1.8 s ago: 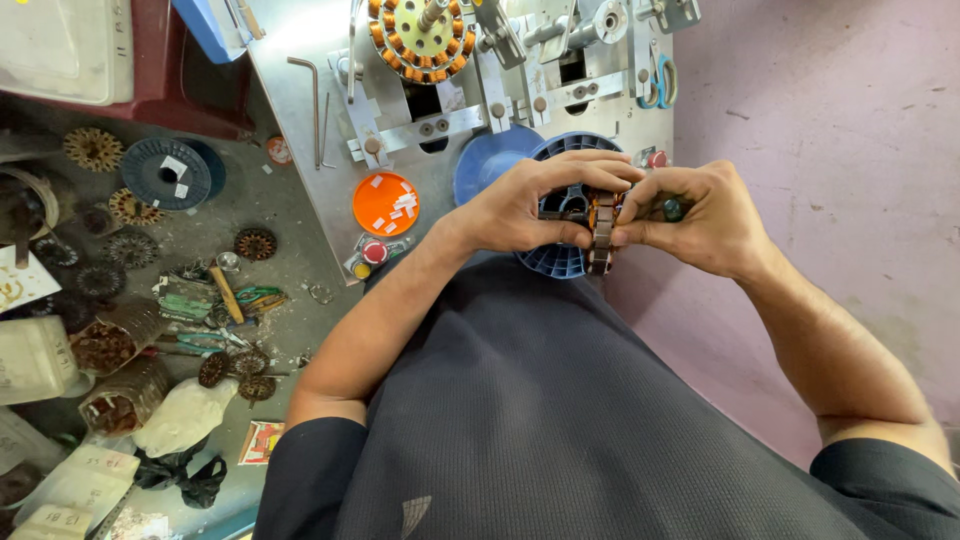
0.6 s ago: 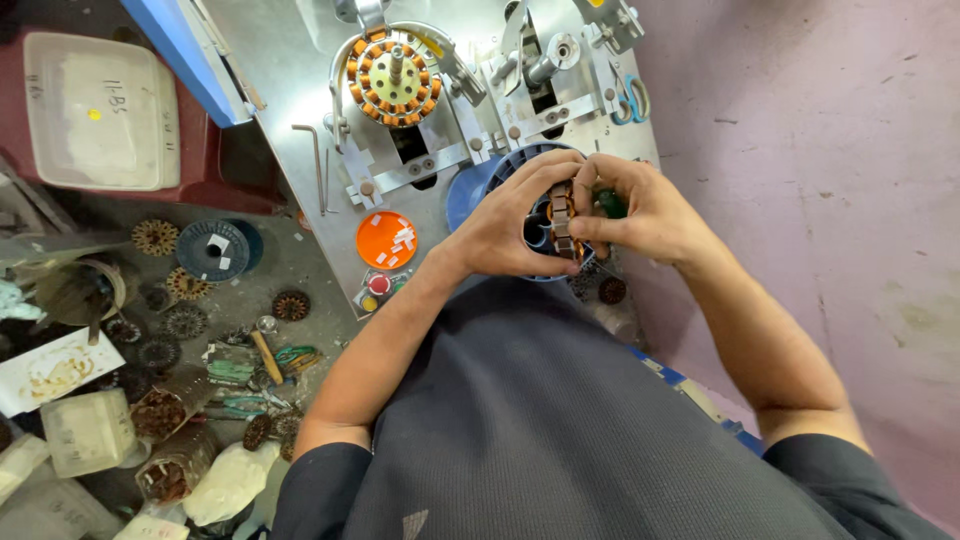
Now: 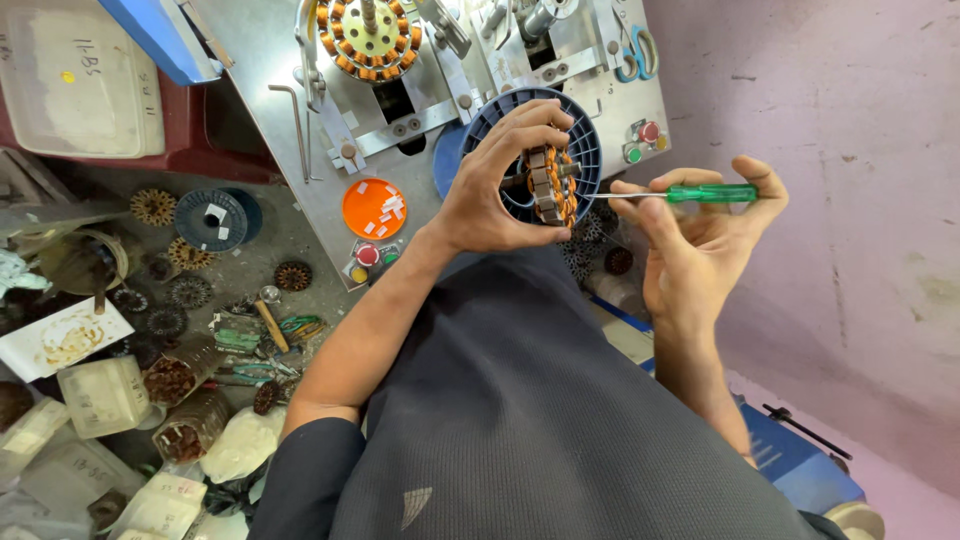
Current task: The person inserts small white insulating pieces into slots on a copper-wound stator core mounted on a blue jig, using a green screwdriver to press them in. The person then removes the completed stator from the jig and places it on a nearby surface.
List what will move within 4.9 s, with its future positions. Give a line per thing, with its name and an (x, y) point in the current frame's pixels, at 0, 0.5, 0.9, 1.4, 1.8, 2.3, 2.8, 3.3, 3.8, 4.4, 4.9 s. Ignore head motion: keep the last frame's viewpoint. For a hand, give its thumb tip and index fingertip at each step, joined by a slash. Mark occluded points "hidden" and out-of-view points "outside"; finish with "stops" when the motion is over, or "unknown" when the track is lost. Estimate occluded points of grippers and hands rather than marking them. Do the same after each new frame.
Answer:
copper-wound stator with shaft: (549, 185) (552, 170) (558, 182) (565, 180) (563, 185) (554, 177) (558, 188) (562, 169) stops
green screwdriver: (682, 193) (661, 232) (666, 251) (618, 262) (623, 202) (611, 180) (640, 109) (749, 160) (637, 125) (725, 176) (590, 288)
left hand: (566, 230)/(564, 137) (592, 231)/(564, 81) (589, 232)/(588, 104) (560, 202)/(580, 154) (557, 201)/(579, 162) (549, 187)/(558, 116) (551, 191)/(568, 155) (502, 173)/(501, 142) (392, 231)/(383, 219) (395, 209)/(387, 203) (515, 231)/(511, 220)
right hand: (659, 195)/(733, 165) (621, 212)/(734, 220) (626, 227)/(738, 253) (595, 227)/(638, 250) (598, 203)/(663, 205) (584, 172)/(657, 152) (601, 141)/(660, 69) (657, 150)/(713, 129) (575, 167)/(583, 147) (713, 157)/(757, 112) (538, 247)/(537, 239)

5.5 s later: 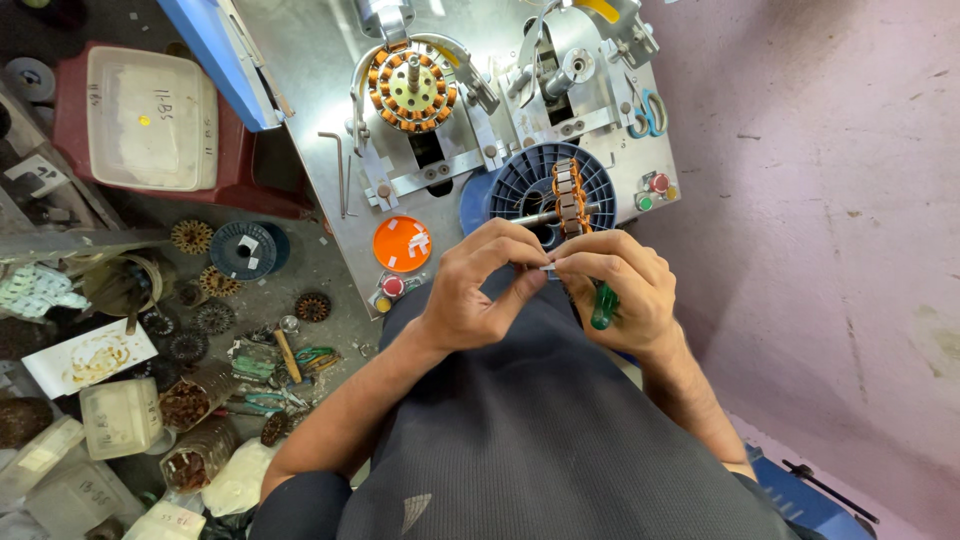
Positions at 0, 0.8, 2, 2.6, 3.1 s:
copper-wound stator with shaft: (569, 202) (569, 202) (563, 219) stops
green screwdriver: (603, 305) (617, 280) (603, 271) (602, 241) (633, 202)
small white insulating piece: (547, 267) (560, 263) (580, 230) (585, 232) (588, 234)
left hand: (544, 273)/(541, 261) (552, 268)/(549, 253) (559, 227)/(579, 199) (562, 234)/(575, 201) (562, 247)/(575, 192)
right hand: (555, 262)/(564, 257) (566, 269)/(574, 250) (582, 234)/(592, 230) (585, 239)/(585, 221) (598, 236)/(595, 217)

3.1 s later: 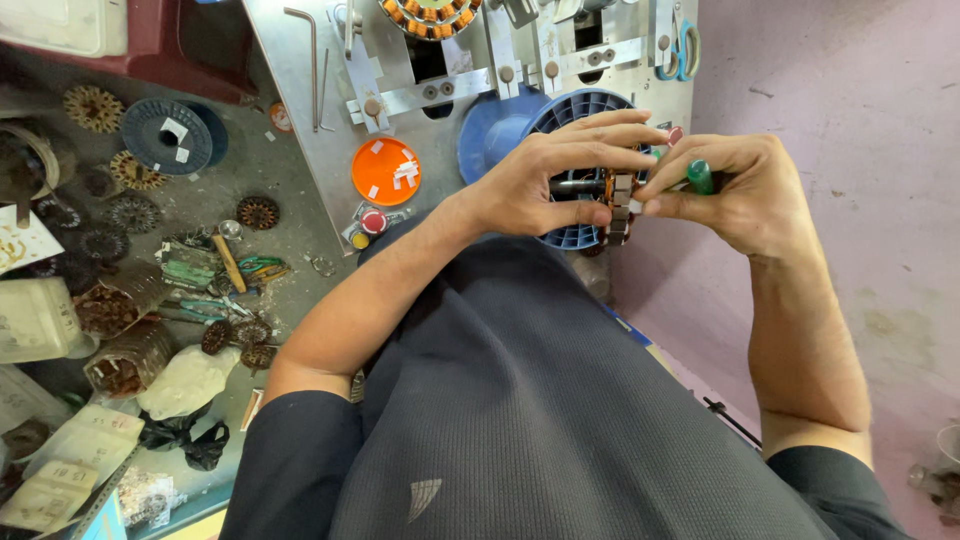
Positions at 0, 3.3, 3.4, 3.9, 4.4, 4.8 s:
copper-wound stator with shaft: (618, 195) (622, 178) (630, 171) (654, 193) (641, 206) (607, 181)
green screwdriver: (699, 177) (701, 185) (707, 177) (711, 180) (696, 185) (676, 159)
small white insulating piece: (634, 206) (640, 199) (643, 192) (652, 207) (642, 218) (614, 197)
left hand: (608, 221)/(642, 160) outside/(341, 12) (375, 98)/(350, 126) (408, 236)/(382, 204) (479, 213)/(461, 202) (594, 215)/(609, 153)
right hand: (645, 210)/(648, 187) (645, 205)/(652, 182) (649, 200)/(656, 177) (661, 210)/(659, 190) (653, 219)/(652, 200) (625, 193)/(627, 175)

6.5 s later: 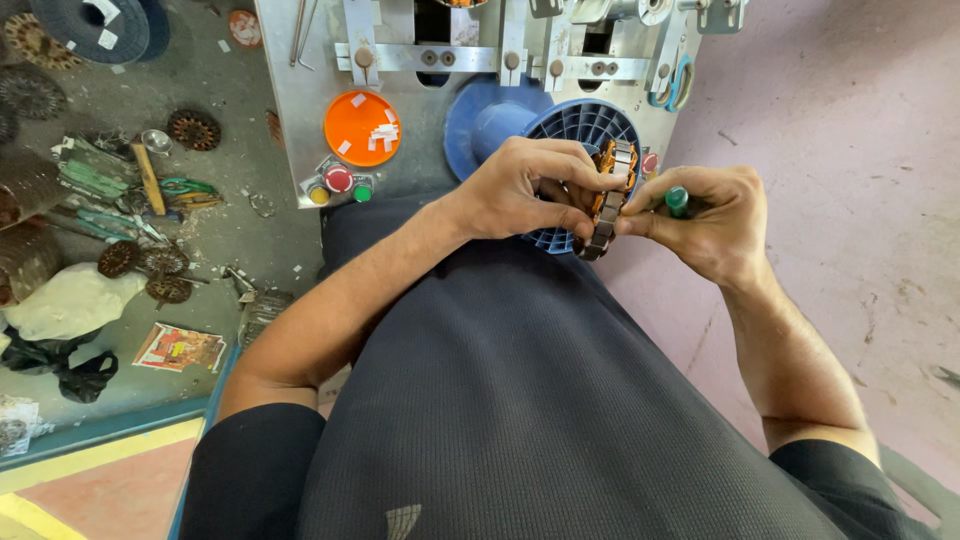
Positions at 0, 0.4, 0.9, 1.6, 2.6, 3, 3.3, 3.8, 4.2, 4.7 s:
copper-wound stator with shaft: (607, 198) (626, 197) (654, 209) (687, 225) (696, 228) (681, 213) (682, 225) (696, 228) (692, 224) (686, 227)
green screwdriver: (677, 199) (675, 200) (759, 294) (784, 303) (745, 299) (766, 319) (716, 314) (672, 310) (719, 291) (776, 257)
left hand: (588, 231)/(620, 181) (602, 238)/(630, 173) (633, 270)/(674, 142) (623, 267)/(710, 175) (631, 266)/(717, 178) (624, 261)/(694, 169) (628, 274)/(690, 175) (648, 230)/(677, 208) (643, 235)/(674, 209) (643, 225)/(678, 211)
right hand: (616, 220)/(629, 205) (636, 213)/(662, 189) (777, 296)/(805, 298) (734, 270)/(862, 332) (697, 270)/(817, 323) (723, 285)/(834, 349) (680, 275)/(770, 347) (652, 265)/(707, 287) (694, 256)/(750, 311) (733, 226)/(825, 262)

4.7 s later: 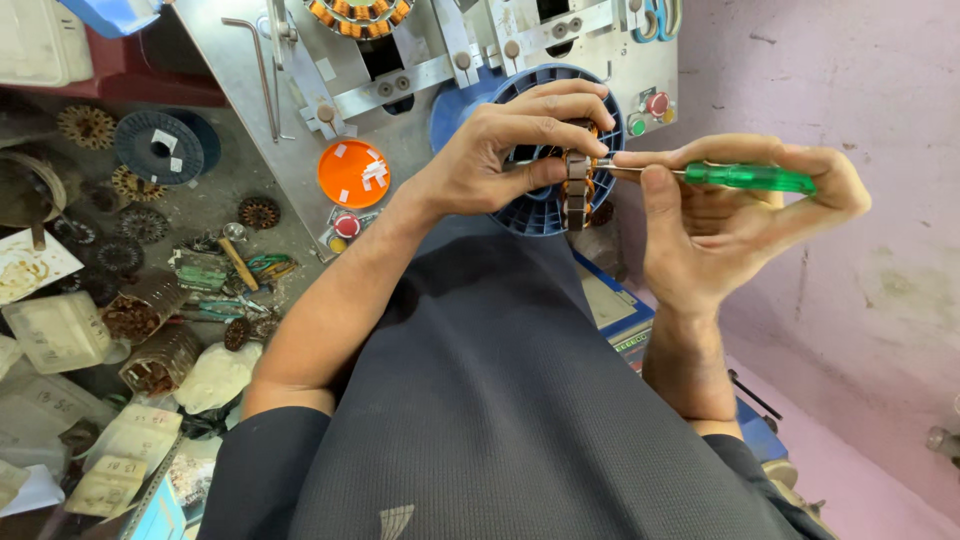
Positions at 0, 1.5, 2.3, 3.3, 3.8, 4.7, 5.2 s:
copper-wound stator with shaft: (579, 177) (613, 181) (613, 181) (613, 181) (622, 180) (596, 187) (579, 193)
green screwdriver: (713, 175) (611, 259) (617, 278) (636, 281) (670, 253) (646, 207) (680, 166)
small white insulating piece: hidden hidden (552, 255) (588, 258) (625, 201) (613, 197) (608, 195)
left hand: (572, 180)/(600, 152) (362, 177)/(352, 164) (536, 255)/(540, 240) (575, 264)/(581, 251) (592, 209)/(603, 145) (589, 187)/(621, 157) (577, 227)/(618, 161)
right hand: (656, 152)/(770, 165) (583, 246)/(587, 203) (554, 259)/(567, 250) (587, 263)/(604, 252) (624, 207)/(643, 202) (619, 193)/(627, 182) (618, 193)/(626, 180)

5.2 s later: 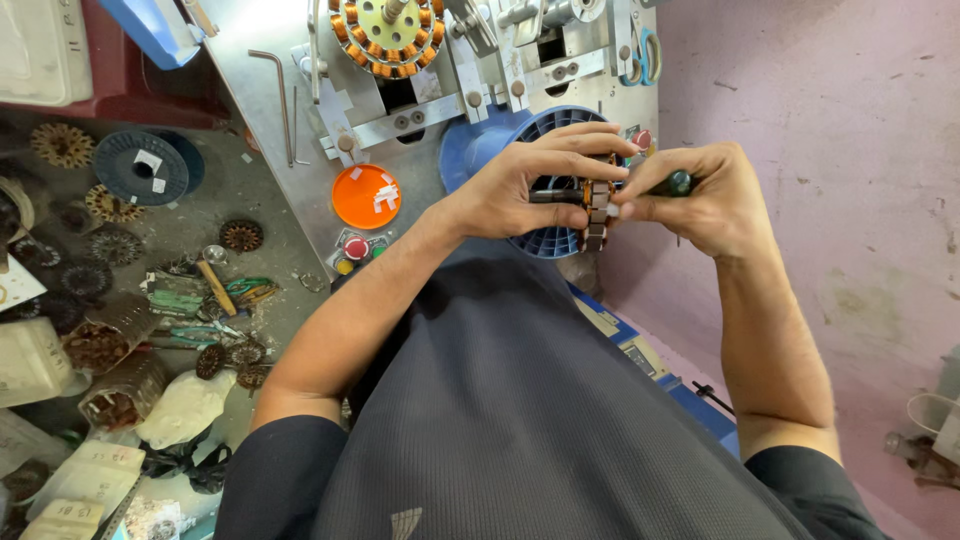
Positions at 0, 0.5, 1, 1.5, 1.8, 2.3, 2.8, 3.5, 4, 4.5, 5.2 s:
copper-wound stator with shaft: (597, 201) (596, 205) (610, 198) (621, 181) (618, 183) (616, 196) (603, 198) stops
green screwdriver: (675, 183) (666, 180) (714, 202) (702, 258) (686, 266) (678, 243) (714, 207) (764, 267) outside (589, 278) (630, 287)
small white insulating piece: hidden hidden hidden hidden hidden hidden hidden hidden hidden (523, 251) (589, 270)
left hand: (586, 236)/(623, 177) (585, 232)/(618, 166) (610, 260)/(631, 120) (598, 238)/(606, 101) (589, 193)/(620, 152) (598, 216)/(617, 180) (594, 200)/(617, 174) (499, 178)/(496, 154) (358, 180)/(347, 180) (496, 242)/(497, 235) (574, 263)/(584, 261)
right hand: (620, 207)/(627, 195) (612, 205)/(623, 191) (722, 194)/(772, 152) (657, 235)/(760, 264) (647, 232)/(729, 277) (641, 223)/(711, 255) (673, 195)/(773, 198) (713, 232)/(818, 254) outside (552, 278)/(543, 255) (603, 261)/(605, 262)

